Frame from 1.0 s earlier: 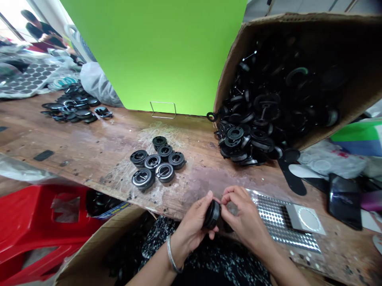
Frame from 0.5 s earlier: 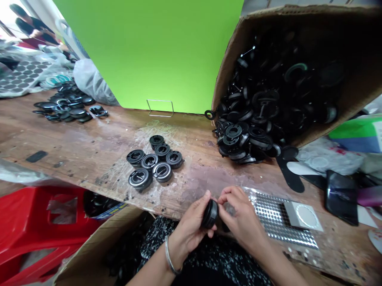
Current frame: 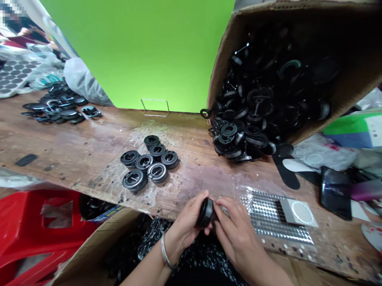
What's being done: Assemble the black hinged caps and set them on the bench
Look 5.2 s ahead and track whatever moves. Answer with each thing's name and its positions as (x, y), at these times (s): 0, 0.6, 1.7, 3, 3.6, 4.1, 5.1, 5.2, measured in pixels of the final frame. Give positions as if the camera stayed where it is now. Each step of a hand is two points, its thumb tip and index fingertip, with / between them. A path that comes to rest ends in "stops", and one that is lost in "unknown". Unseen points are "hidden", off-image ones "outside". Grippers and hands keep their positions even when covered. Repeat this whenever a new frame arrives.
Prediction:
black hinged round cap: (207, 213) (213, 213) (204, 211) (162, 212) (159, 211) (174, 211) (111, 174) (115, 173)
left hand: (209, 192)/(214, 202) (202, 184)/(214, 201) (193, 187)/(204, 201) (174, 210)/(167, 194) (163, 211)/(165, 196) (180, 218)/(174, 199) (119, 178)/(109, 177) (122, 177)/(114, 174)
right hand: (220, 223)/(210, 207) (256, 201)/(255, 207) (222, 210)/(216, 209) (149, 181)/(163, 190) (154, 196)/(165, 202) (172, 176)/(174, 184) (216, 202)/(215, 207) (226, 201)/(224, 206)

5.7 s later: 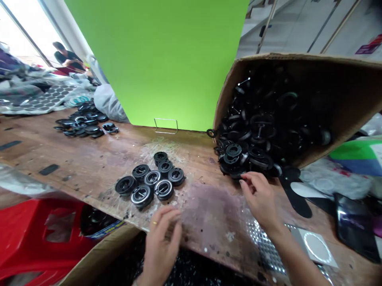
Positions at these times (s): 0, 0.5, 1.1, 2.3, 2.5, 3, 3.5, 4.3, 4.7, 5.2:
black hinged round cap: (232, 154) (231, 147) (193, 228) (204, 218) (204, 230) (207, 243) (213, 252) (221, 247) (219, 243) (220, 244)
left hand: (178, 221)/(181, 213) (199, 228)/(206, 222) (177, 204)/(194, 201) (199, 196)/(208, 207) (197, 206)/(207, 218) (199, 212)/(211, 230) (210, 220)/(220, 241) (216, 215)/(224, 235) (212, 212)/(222, 233) (215, 219)/(220, 236)
right hand: (245, 181)/(241, 178) (219, 145)/(221, 145) (212, 223)/(209, 232) (269, 234)/(268, 239) (266, 234)/(263, 238) (261, 235)/(262, 241) (223, 238)/(222, 245) (268, 241)/(267, 243) (265, 240)/(263, 243) (241, 246)/(236, 249)

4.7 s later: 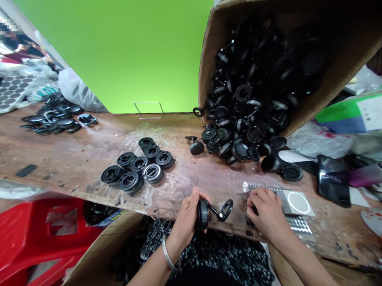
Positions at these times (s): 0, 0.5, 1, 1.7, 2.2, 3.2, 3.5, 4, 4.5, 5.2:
black hinged round cap: (207, 214) (207, 214) (203, 215) (201, 221) (211, 214) (206, 209) (208, 210) (207, 216) (206, 210) (209, 211)
right hand: (251, 205)/(250, 208) (227, 213)/(222, 216) (220, 223)/(209, 216) (216, 234)/(205, 213) (238, 209)/(235, 219) (254, 210)/(252, 214) (240, 219)/(239, 221) (221, 224)/(219, 229) (221, 235)/(207, 222) (253, 201)/(252, 205)

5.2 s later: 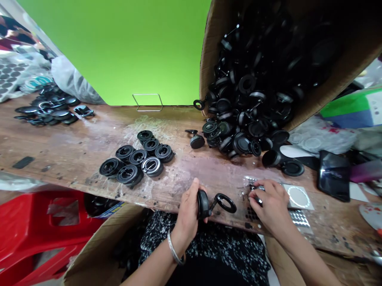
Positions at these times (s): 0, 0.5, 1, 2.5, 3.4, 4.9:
black hinged round cap: (208, 204) (209, 206) (204, 210) (191, 213) (161, 196) (158, 198)
left hand: (199, 180)/(207, 195) (200, 181)/(207, 198) (199, 183)/(207, 203) (188, 183)/(196, 203) (166, 203)/(162, 183) (170, 207)/(167, 188)
right hand: (253, 195)/(251, 199) (239, 201)/(238, 204) (223, 201)/(220, 205) (211, 203)/(209, 209) (164, 198)/(164, 186) (163, 176)/(159, 177)

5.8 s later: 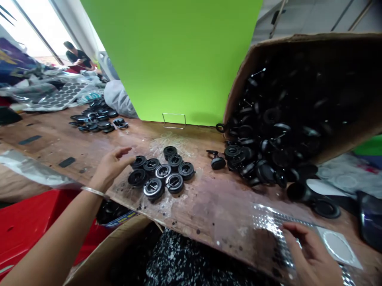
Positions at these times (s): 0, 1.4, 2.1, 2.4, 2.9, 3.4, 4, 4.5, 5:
black hinged round cap: (217, 161) (211, 223) (223, 258) (224, 258) (229, 262) (226, 251) (225, 245) (218, 237) (218, 249)
left hand: (143, 157)/(136, 150) (207, 215)/(211, 203) (220, 217)/(232, 238) (221, 218)/(232, 238) (223, 215)/(234, 238) (219, 208)/(231, 227) (212, 211)/(221, 223) (205, 207)/(213, 222) (213, 208)/(222, 225)
right hand: (287, 233)/(285, 227) (282, 227)/(280, 230) (239, 244)/(238, 250) (238, 243)/(236, 249) (268, 256)/(258, 245) (282, 236)/(281, 241) (252, 247)/(248, 252) (238, 263)/(226, 245) (230, 258)/(215, 237)

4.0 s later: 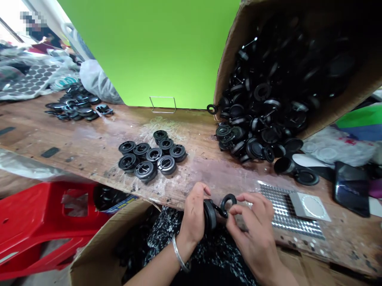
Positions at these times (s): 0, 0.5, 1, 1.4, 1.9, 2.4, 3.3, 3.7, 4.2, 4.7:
black hinged round cap: (214, 214) (207, 208) (207, 217) (222, 224) (215, 212) (212, 208) (206, 207) (212, 209) (213, 209) (213, 217)
left hand: (201, 185)/(210, 196) (194, 182)/(203, 196) (201, 183)/(211, 197) (213, 192)/(229, 201) (202, 179)/(216, 203) (199, 178)/(209, 199) (194, 179)/(204, 198) (199, 180)/(207, 201) (200, 180)/(209, 201) (202, 183)/(212, 207)
right hand: (237, 212)/(233, 216) (224, 226)/(213, 213) (217, 222)/(203, 207) (243, 205)/(243, 220) (270, 210)/(267, 210) (267, 206)/(267, 211) (227, 236)/(213, 219) (265, 210)/(264, 213) (264, 210)/(263, 214) (242, 214)/(239, 217)

